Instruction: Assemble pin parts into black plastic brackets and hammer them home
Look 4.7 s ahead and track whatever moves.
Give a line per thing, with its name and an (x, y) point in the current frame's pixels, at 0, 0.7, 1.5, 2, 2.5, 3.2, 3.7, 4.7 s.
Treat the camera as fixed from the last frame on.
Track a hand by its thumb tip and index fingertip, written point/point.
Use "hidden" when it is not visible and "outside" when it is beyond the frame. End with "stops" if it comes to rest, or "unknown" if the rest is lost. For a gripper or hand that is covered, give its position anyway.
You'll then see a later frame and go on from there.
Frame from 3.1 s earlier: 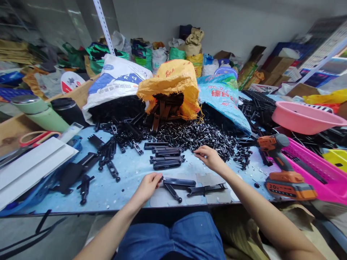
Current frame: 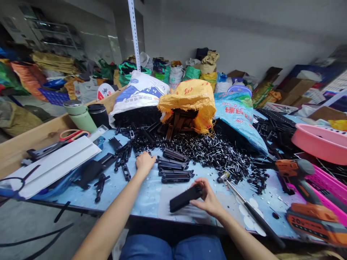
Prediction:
black plastic channel bracket: (185, 197) (195, 187) (194, 184) (196, 198) (184, 188) (177, 196) (175, 197) (185, 195)
black ball-tipped link: hidden (181, 182) (187, 178) (180, 189) (175, 199) hidden hidden (176, 206)
black forked plastic arm: hidden hidden hidden hidden (247, 163) (203, 214) (199, 207) (204, 207)
left hand: (152, 155)/(147, 155) (185, 183)/(188, 172) (186, 180)/(191, 171) (182, 193)/(192, 181) (189, 183)/(191, 181) (188, 199)/(192, 191) (198, 217)/(193, 195) (197, 155)/(195, 154)
right hand: (195, 199)/(198, 184) (192, 183)/(186, 168) (190, 188)/(193, 169) (230, 146)/(231, 142) (246, 163)/(241, 162) (210, 224)/(207, 211) (205, 212)/(208, 206) (211, 202)/(214, 199)

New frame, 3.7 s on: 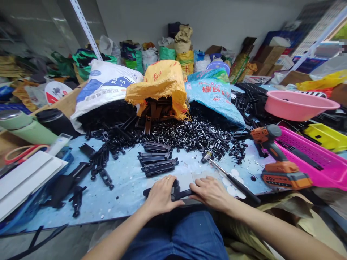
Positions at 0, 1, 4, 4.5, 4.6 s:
black plastic channel bracket: (162, 190) (171, 186) (170, 182) (171, 186) (172, 185)
black forked plastic arm: (183, 194) (189, 192) (194, 190) stops
small metal pin: hidden hidden (186, 163) (187, 180) (187, 181)
left hand: (184, 203)/(178, 184) (178, 144)/(177, 144) (156, 189)/(159, 179) stops
right hand: (190, 197)/(193, 190) (195, 186)/(198, 182) (190, 172)/(188, 166) (190, 184)/(187, 181) (189, 183)/(186, 183)

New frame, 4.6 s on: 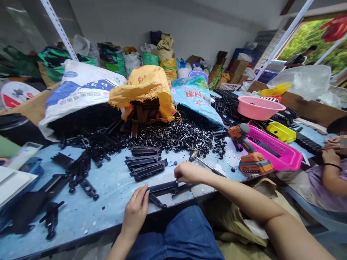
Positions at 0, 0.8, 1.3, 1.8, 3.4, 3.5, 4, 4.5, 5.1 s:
black plastic channel bracket: (162, 187) (163, 191) (163, 190) (156, 216) (170, 212) (166, 201) (151, 182) (147, 184) (147, 184)
black plastic channel bracket: hidden hidden hidden hidden hidden hidden hidden (151, 155) (176, 184)
black forked plastic arm: (183, 188) (184, 190) (181, 189) (178, 213) hidden hidden hidden hidden hidden
black ball-tipped link: hidden hidden hidden hidden hidden hidden (82, 194) (76, 186) (157, 187)
left hand: (147, 193)/(149, 185) (173, 193)/(171, 183) (167, 196)/(166, 187) (163, 207)/(155, 212) (175, 230)/(168, 192) (177, 228)/(167, 192) (151, 177)/(142, 167) (89, 185)/(86, 183) (157, 191)/(160, 181)
right hand: (179, 182)/(176, 182) (180, 194)/(173, 180) (183, 195)/(189, 183) (187, 227)/(193, 206) unknown

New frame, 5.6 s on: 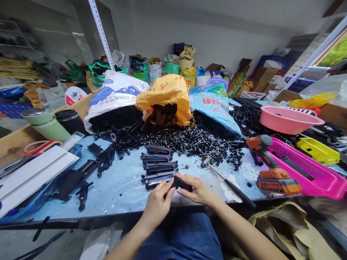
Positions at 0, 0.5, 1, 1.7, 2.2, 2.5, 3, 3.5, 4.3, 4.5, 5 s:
black plastic channel bracket: (183, 184) (174, 183) (173, 194) (172, 194) (175, 193) (173, 193) (173, 191) (175, 190) (171, 192) (172, 191) (169, 193)
black ball-tipped link: (170, 187) (165, 185) (166, 209) (165, 208) (165, 207) (165, 206) (166, 205) hidden hidden hidden hidden
black forked plastic arm: hidden hidden hidden hidden hidden hidden hidden (225, 132) (191, 200) (193, 198) (190, 197)
left hand: (173, 187)/(176, 177) (165, 183)/(162, 175) (161, 197)/(158, 190) (159, 192)/(159, 192) (160, 188)/(162, 192) (161, 188)/(160, 193) (162, 187)/(151, 199) (174, 192)/(176, 183) (183, 192)/(186, 187) (191, 199)/(188, 187) (188, 201)/(185, 189)
right hand: (178, 192)/(173, 175) (173, 188)/(170, 171) (181, 200)/(178, 190) (180, 199)/(177, 190) (180, 197)/(177, 189) (181, 195)/(178, 185) (220, 135)/(222, 133) (220, 133)/(223, 132) (197, 204)/(201, 198) (195, 203)/(198, 198) (194, 199)/(196, 195)

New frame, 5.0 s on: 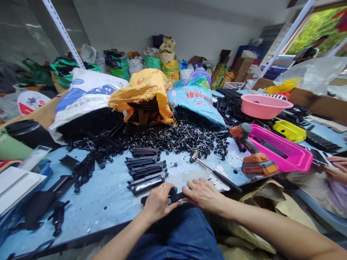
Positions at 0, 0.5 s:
black plastic channel bracket: (159, 196) (168, 183)
black forked plastic arm: (180, 196) (181, 187)
left hand: (178, 201)/(174, 189) (176, 161)/(178, 159)
right hand: (183, 198)/(186, 193) (185, 193)/(189, 185)

